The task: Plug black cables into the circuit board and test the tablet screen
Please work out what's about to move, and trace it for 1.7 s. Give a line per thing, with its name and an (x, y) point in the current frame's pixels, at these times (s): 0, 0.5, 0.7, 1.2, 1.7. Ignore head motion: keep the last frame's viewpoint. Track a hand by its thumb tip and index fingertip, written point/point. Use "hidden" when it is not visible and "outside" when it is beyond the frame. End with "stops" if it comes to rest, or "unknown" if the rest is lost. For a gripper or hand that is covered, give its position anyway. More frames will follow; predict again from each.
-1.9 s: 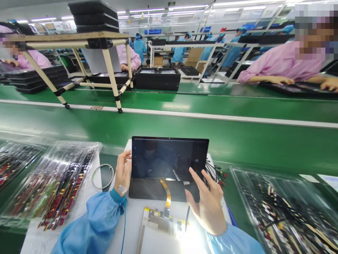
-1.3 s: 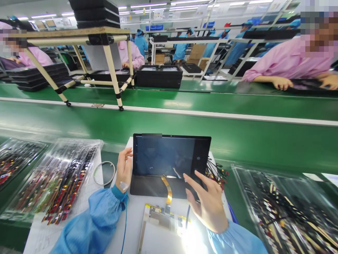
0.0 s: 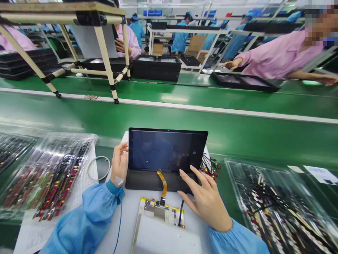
right hand: (182, 187)/(179, 175) (182, 190)/(179, 172) (188, 186)/(190, 171) (183, 189)/(181, 176) (183, 189)/(180, 175)

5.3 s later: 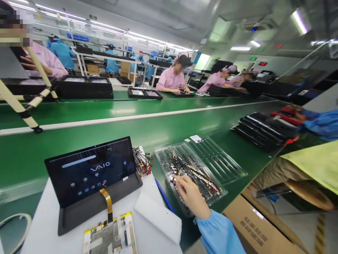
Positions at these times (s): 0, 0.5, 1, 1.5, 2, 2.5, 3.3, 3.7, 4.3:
black flex cable: (177, 174) (176, 178) (182, 174) (138, 214) (132, 212) (132, 212) (132, 212) (132, 210) (131, 209)
right hand: (179, 182)/(172, 179) (174, 182)/(172, 184) (185, 179)/(186, 179) (149, 248)/(141, 248) (138, 238)/(132, 239) (139, 237)/(132, 238) (140, 237)/(131, 240) (140, 236)/(132, 239) (140, 239)/(132, 242)

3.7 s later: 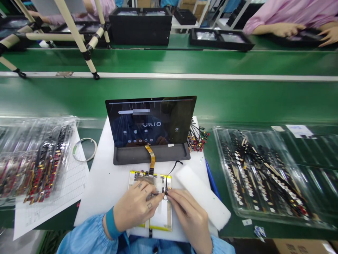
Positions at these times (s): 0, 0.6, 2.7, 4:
white foam block: (203, 196) (203, 196) (172, 198) (171, 201)
left hand: (154, 198)/(165, 194) (156, 197)/(166, 193) (160, 218)/(157, 182) (145, 211)/(151, 183)
right hand: (175, 197)/(167, 194) (175, 199)/(166, 196) (201, 187)/(198, 172) (190, 154)/(186, 157)

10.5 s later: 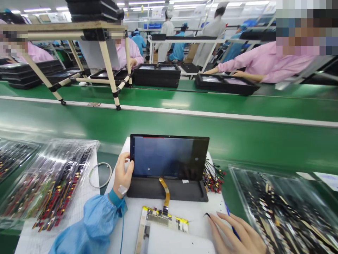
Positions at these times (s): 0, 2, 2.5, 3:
white foam block: (180, 242) hidden hidden (103, 219)

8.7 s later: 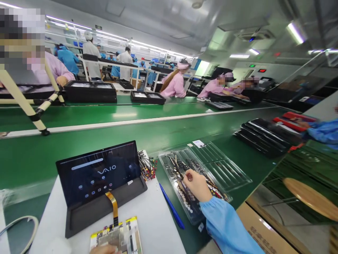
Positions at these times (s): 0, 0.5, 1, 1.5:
black flex cable: (181, 169) (184, 175) (142, 222) (138, 219)
right hand: (179, 171)/(184, 176) (190, 185)/(188, 178) outside/(142, 253) (144, 249)/(138, 250)

